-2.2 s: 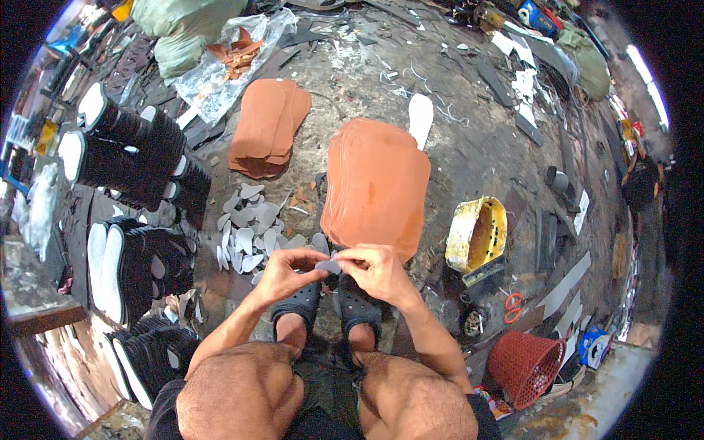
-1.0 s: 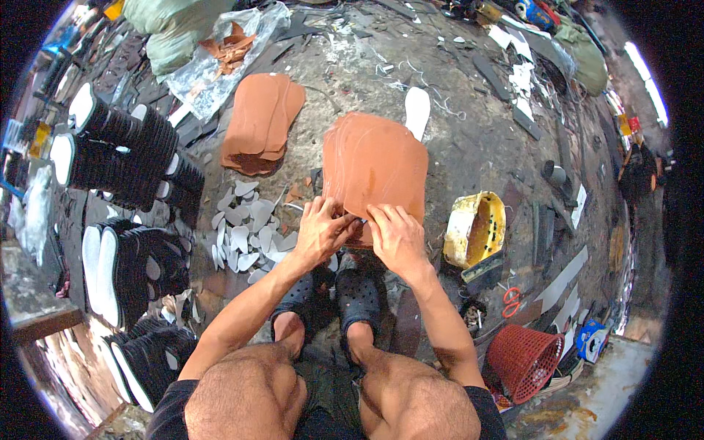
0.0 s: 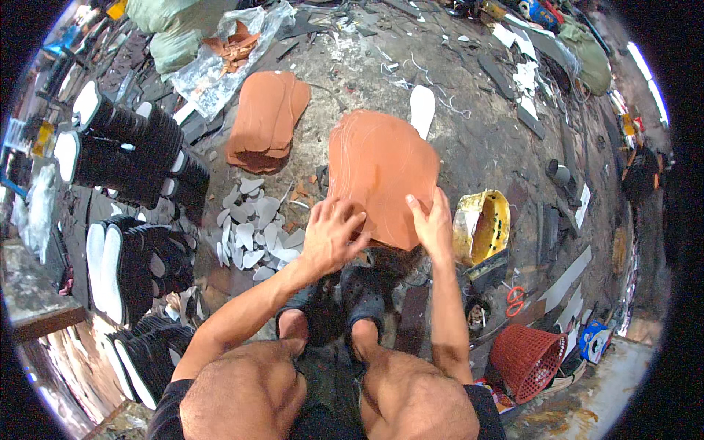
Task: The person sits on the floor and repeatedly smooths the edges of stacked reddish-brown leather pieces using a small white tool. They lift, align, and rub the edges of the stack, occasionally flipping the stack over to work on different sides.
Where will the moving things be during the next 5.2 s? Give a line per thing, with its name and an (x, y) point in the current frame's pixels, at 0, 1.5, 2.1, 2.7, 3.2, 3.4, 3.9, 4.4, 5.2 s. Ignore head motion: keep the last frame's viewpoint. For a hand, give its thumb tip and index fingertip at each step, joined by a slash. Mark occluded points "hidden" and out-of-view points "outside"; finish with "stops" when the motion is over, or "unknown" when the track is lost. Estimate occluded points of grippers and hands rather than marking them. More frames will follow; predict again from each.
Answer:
reddish-brown leather sheet: (394, 185) (251, 115) (262, 116) stops
reddish-brown leather sheet: hidden (359, 171) (487, 130) (386, 186) (385, 177) (378, 159) (379, 161) (385, 178) (412, 164)
small gray oval pad: hidden hidden (262, 210) (336, 208) (355, 205) (363, 204) (363, 213) hidden hidden
left hand: (366, 238)/(363, 208) (223, 134)/(222, 135) (270, 217)/(267, 202) (335, 216)/(334, 209) (363, 227)/(362, 214) (357, 228)/(361, 208) (363, 241)/(360, 225) (367, 247)/(365, 217) (255, 225)/(254, 218)
right hand: (417, 198)/(435, 184) (354, 229)/(354, 217) (536, 152)/(536, 148) (381, 246)/(383, 226) (383, 223)/(377, 205) (386, 209)/(387, 198) (377, 208)/(381, 202) (394, 160)/(393, 152) (446, 158)/(448, 141)

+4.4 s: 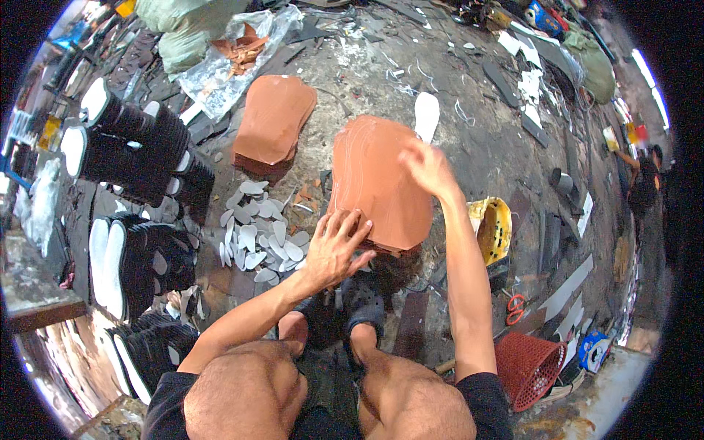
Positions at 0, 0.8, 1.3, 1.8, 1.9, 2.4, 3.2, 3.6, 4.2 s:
reddish-brown leather sheet: (391, 185) (417, 172) (382, 188) (420, 189) (429, 153) (395, 173) (395, 175) (387, 182) (267, 111)
small gray oval pad: hidden hidden (315, 251) (357, 205) (368, 206) (366, 210) hidden hidden hidden
left hand: (369, 252)/(369, 223) (260, 226)/(259, 220) (301, 264)/(307, 251) (354, 226)/(351, 211) (362, 226)/(362, 209) (361, 228)/(363, 214) (365, 237)/(366, 212) (365, 225)/(350, 188) (254, 135)/(244, 128)
right hand: (400, 167)/(399, 160) (450, 167)/(453, 150) (353, 261)/(344, 251) (422, 208)/(420, 193) (443, 193)/(444, 176) (388, 216)/(389, 203) (380, 228)/(383, 217) (417, 194)/(431, 176) (383, 208)/(392, 187)

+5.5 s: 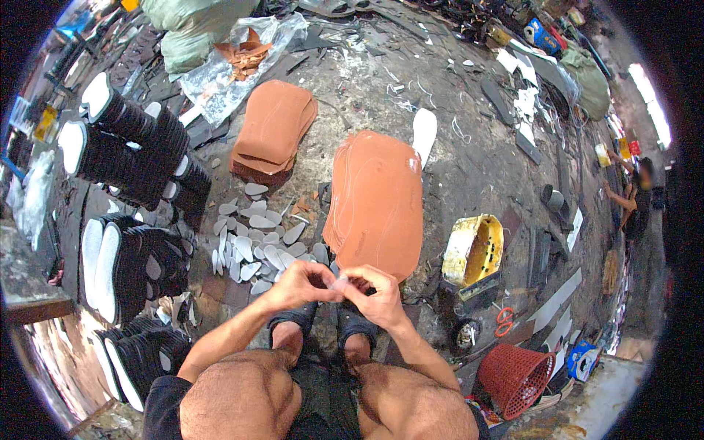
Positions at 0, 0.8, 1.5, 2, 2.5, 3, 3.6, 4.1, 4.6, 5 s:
reddish-brown leather sheet: (381, 207) (388, 198) (392, 184) (390, 188) (395, 199) (410, 186) (395, 219) (447, 192) (396, 190) (395, 186)
small gray oval pad: (337, 286) (342, 201) (369, 219) hidden hidden hidden hidden hidden hidden hidden
small gray oval pad: hidden hidden hidden hidden hidden hidden (276, 229) (379, 217) hidden hidden
left hand: (336, 291)/(332, 283) (339, 216)/(333, 208) (359, 239)/(364, 224) (361, 252)/(361, 238) (364, 254)/(366, 231) (251, 196)/(254, 185) (289, 234)/(280, 227) (372, 233)/(372, 222) (359, 239)/(368, 224) (361, 238)/(363, 228)
right hand: (344, 283)/(351, 270) (398, 248)/(400, 238) (393, 224)/(394, 216) (379, 236)/(382, 230) (416, 157)/(426, 147) (451, 165)/(462, 143) (342, 275)/(345, 261) (457, 224)/(461, 207) (386, 227)/(387, 216) (383, 226)/(385, 218)

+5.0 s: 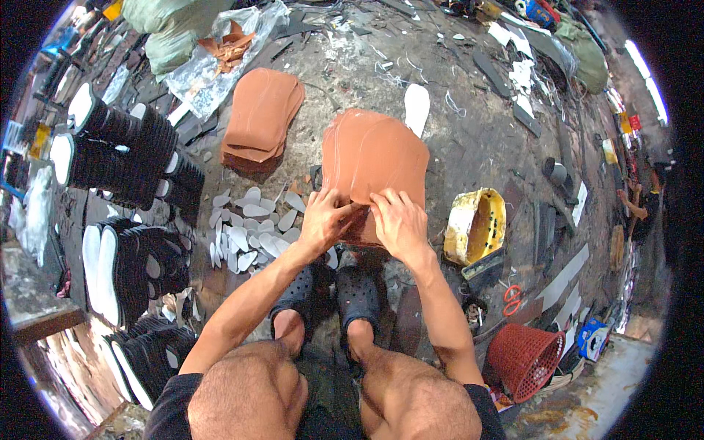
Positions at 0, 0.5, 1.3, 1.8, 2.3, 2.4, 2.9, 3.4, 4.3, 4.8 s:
reddish-brown leather sheet: (385, 164) (387, 164) (299, 63) (260, 110) stops
reddish-brown leather sheet: (376, 175) (376, 175) (376, 175) (376, 175) (391, 168) (377, 180) (412, 144) (386, 171) (374, 180) (415, 148)
small gray oval pad: hidden hidden hidden hidden (294, 190) (296, 192) (365, 203) hidden hidden hidden
left hand: (355, 220)/(357, 209) (363, 230)/(360, 213) (269, 113)/(257, 101) (262, 151)/(256, 143) (287, 198)/(283, 193) (294, 201)/(285, 194) (359, 223)/(362, 206) (357, 228)/(358, 212) (317, 219)/(314, 195) (253, 218)/(253, 212)
right hand: (376, 206)/(378, 197) (374, 219)/(376, 209) (420, 167)/(438, 139) (373, 224)/(371, 212) (397, 224)/(391, 212) (375, 251)/(375, 239) (399, 205)/(398, 186) (377, 219)/(378, 204) (401, 149)/(409, 131) (472, 194)/(480, 177)

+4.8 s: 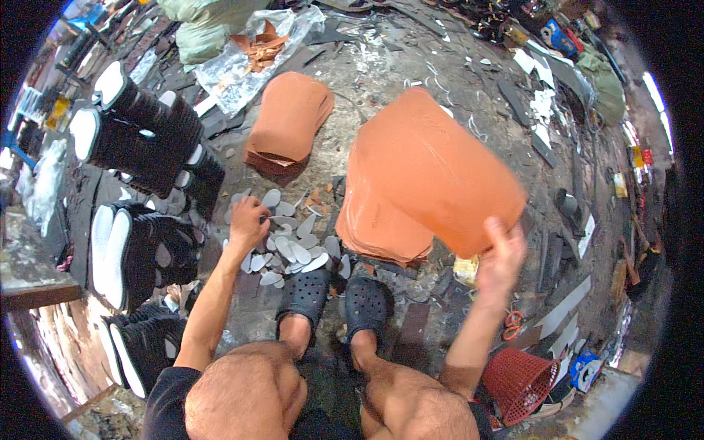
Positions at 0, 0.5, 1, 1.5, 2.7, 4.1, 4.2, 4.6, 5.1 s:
reddish-brown leather sheet: (440, 170) (406, 195) (410, 195) (407, 185) (370, 91) (289, 117) stops
reddish-brown leather sheet: (382, 220) (382, 220) (382, 220) (382, 220) (382, 220) (496, 128) (427, 180) (394, 201) (438, 164)
small gray oval pad: hidden (354, 213) (366, 221) (377, 228) hidden hidden hidden hidden hidden
small gray oval pad: hidden hidden hidden hidden hidden (277, 201) (308, 219) (349, 263) (379, 217)
left hand: (268, 220)/(269, 214) (348, 223)/(341, 214) (370, 240)/(366, 232) (368, 238)/(370, 227) (329, 158)/(320, 146) (280, 213)/(275, 202) (304, 233)/(301, 225) (337, 271)/(333, 261) (369, 235)/(372, 220)
right hand: (487, 220)/(496, 203) (413, 243)/(421, 224) (392, 240)/(392, 226) (390, 227)/(392, 218) (439, 177)/(468, 146) (466, 203)/(454, 180) (401, 247)/(392, 226) (366, 269)/(369, 248) (418, 227)/(416, 209)

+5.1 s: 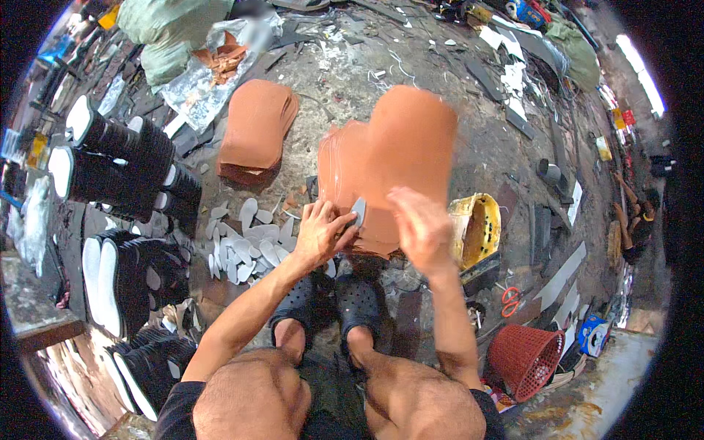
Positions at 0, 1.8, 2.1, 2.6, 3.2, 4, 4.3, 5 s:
reddish-brown leather sheet: (409, 152) (409, 152) (401, 170) (372, 193) (415, 157) (379, 184) (382, 180) (378, 186)
small gray oval pad: hidden hidden hidden (319, 262) (359, 208) (355, 218) (354, 222) hidden
left hand: (350, 231)/(351, 216) (249, 222)/(243, 211) (248, 220)/(244, 215) (317, 266)/(313, 257) (354, 224)/(351, 217) (350, 231)/(349, 220) (358, 247)/(354, 233) (344, 240)/(326, 208)
right hand: (396, 217)/(392, 199) (474, 161)/(476, 148) (416, 232)/(419, 225) (342, 262)/(344, 244) (436, 191)/(436, 171) (369, 224)/(369, 212) (367, 220)/(372, 215) (400, 192)/(415, 173)

